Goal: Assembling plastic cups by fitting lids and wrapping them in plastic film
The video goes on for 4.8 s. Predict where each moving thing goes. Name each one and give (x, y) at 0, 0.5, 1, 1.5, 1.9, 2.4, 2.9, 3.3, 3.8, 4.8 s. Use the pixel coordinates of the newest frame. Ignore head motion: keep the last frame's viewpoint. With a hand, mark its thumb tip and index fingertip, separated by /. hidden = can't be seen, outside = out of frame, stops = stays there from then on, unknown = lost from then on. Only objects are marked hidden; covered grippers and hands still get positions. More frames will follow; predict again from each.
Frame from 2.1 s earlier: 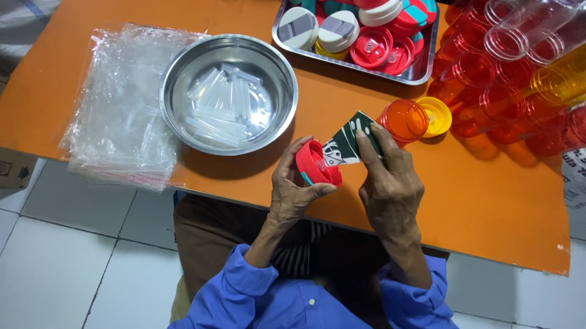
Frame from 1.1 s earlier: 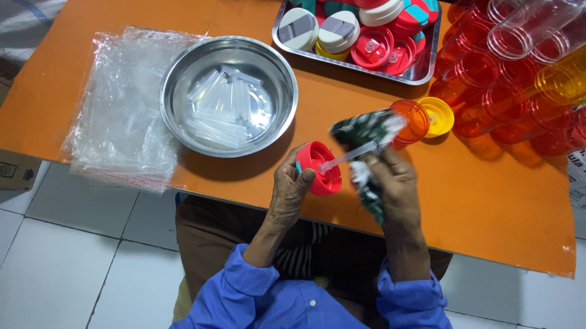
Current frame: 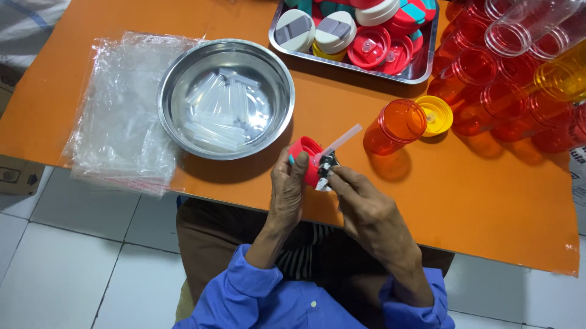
red and teal lid with straw: (308, 161) (311, 163) (315, 167) (314, 166) (319, 167) (310, 159) (312, 158) (326, 153) (401, 110) (453, 96)
green and white patterned cloth: (328, 171) (345, 142) (341, 141) (373, 144) (356, 166) (428, 178) (453, 172) (457, 184) stops
left hand: (303, 152)/(308, 144) (306, 157)/(303, 142) (317, 166)/(307, 142) (312, 163)/(306, 143) (316, 161)/(312, 143) (296, 151)/(305, 145) (295, 148)/(307, 145) (336, 158)/(322, 127) (432, 143)/(401, 71) (410, 160)/(375, 96)
right hand: (339, 194)/(326, 178) (352, 169)/(337, 158) (361, 156)/(349, 140) (367, 151)/(364, 144) (350, 184)/(345, 188) (434, 189)/(432, 178) (458, 164)/(485, 161) (436, 173)/(483, 149) (385, 143)/(426, 86) (434, 117)/(478, 77)

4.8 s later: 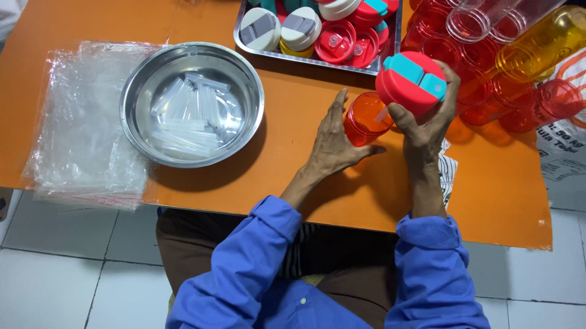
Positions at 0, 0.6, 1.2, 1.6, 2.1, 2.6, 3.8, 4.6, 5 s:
red and teal lid with straw: (411, 84) (346, 101) (316, 110) (319, 110) (315, 112) (317, 111) (317, 114) (312, 112) (318, 109)
translucent red-orange cup: (366, 119) (319, 124) (310, 131) stops
left hand: (383, 150)/(343, 89) (338, 132)/(310, 104) (327, 140)/(300, 103) (329, 140)/(301, 103) (330, 136)/(301, 103) (331, 134)/(303, 103) (336, 134)/(304, 106) (333, 131)/(304, 104) (328, 132)/(304, 103)
right hand: (395, 106)/(434, 63) (332, 125)/(362, 77) (308, 135)/(327, 85) (310, 140)/(328, 87) (309, 139)/(315, 84) (310, 137)/(297, 88) (325, 144)/(296, 94) (316, 147)/(296, 83) (306, 133)/(326, 91)

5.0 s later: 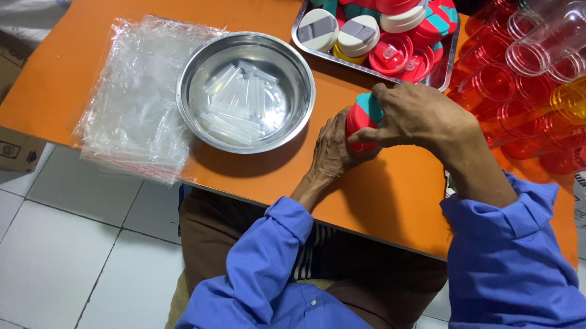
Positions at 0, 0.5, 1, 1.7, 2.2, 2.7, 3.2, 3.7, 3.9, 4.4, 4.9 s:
right hand: (356, 137)/(380, 100) (363, 156)/(356, 90) (374, 151)/(355, 101) (372, 152)/(352, 83) (349, 131)/(383, 95) (358, 144)/(380, 99) (372, 154)/(357, 100) (361, 144)/(374, 101) (358, 143)/(379, 102) (365, 146)/(363, 90) (365, 142)/(367, 91)

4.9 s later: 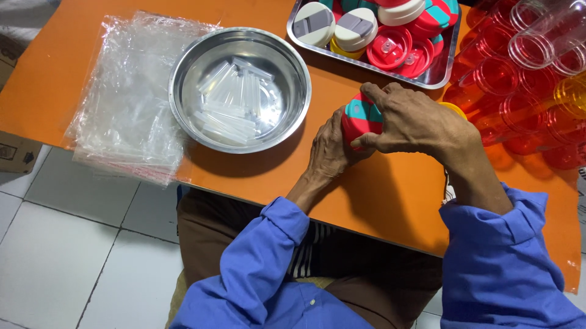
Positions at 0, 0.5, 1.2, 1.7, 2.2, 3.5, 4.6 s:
left hand: (371, 143)/(350, 109) (369, 145)/(351, 110) (369, 147)/(349, 109) (368, 146)/(348, 108) (369, 149)/(347, 111) (359, 151)/(347, 105) (319, 177)/(317, 166)
right hand: (361, 143)/(363, 90) (354, 140)/(370, 96) (351, 139)/(374, 99) (350, 139)/(374, 101) (351, 148)/(368, 92) (340, 148)/(377, 119) (330, 164)/(362, 143)

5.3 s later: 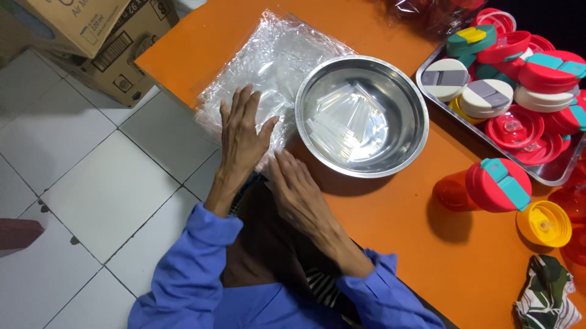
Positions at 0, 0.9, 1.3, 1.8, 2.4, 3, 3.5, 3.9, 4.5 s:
clear plastic bag: (261, 93) (258, 58) (299, 55) (424, 177) (420, 238) (403, 235) (402, 239) (401, 238) (398, 241)
left hand: (278, 117)/(261, 96) (244, 83)/(248, 74) (267, 84)/(293, 75) (375, 166)/(391, 174) (413, 203)/(415, 185) (415, 200)/(411, 200) (418, 198)/(417, 198) (413, 196)/(409, 196) (412, 213)/(410, 194)
right hand: (269, 180)/(270, 158) (256, 180)/(272, 138) (278, 197)/(280, 164) (494, 212)/(441, 175) (444, 243)/(443, 225) (452, 228)/(443, 222) (451, 226)/(447, 218) (453, 227)/(444, 227) (437, 233)/(446, 226)

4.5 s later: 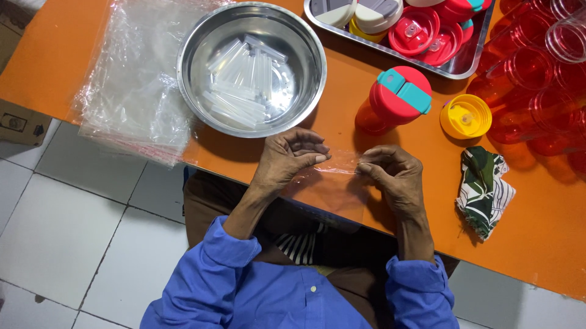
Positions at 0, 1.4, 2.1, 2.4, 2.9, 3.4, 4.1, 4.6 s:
clear plastic bag: (328, 187) (314, 193) (332, 188) (328, 184) (337, 191) (335, 187) (338, 174) (342, 174)
left hand: (327, 157)/(322, 139) (296, 133)/(317, 133) (326, 125)/(323, 122) (335, 127)/(335, 124) (341, 140)/(339, 135) (340, 126)/(337, 128) (346, 109)/(341, 116) (350, 108)/(346, 115)
right hand: (358, 167)/(365, 157) (344, 194)/(349, 178) (381, 164)/(381, 161) (381, 157)/(408, 142) (355, 166)/(353, 171) (351, 185)/(344, 185) (353, 171)/(347, 171) (399, 125)/(436, 84)

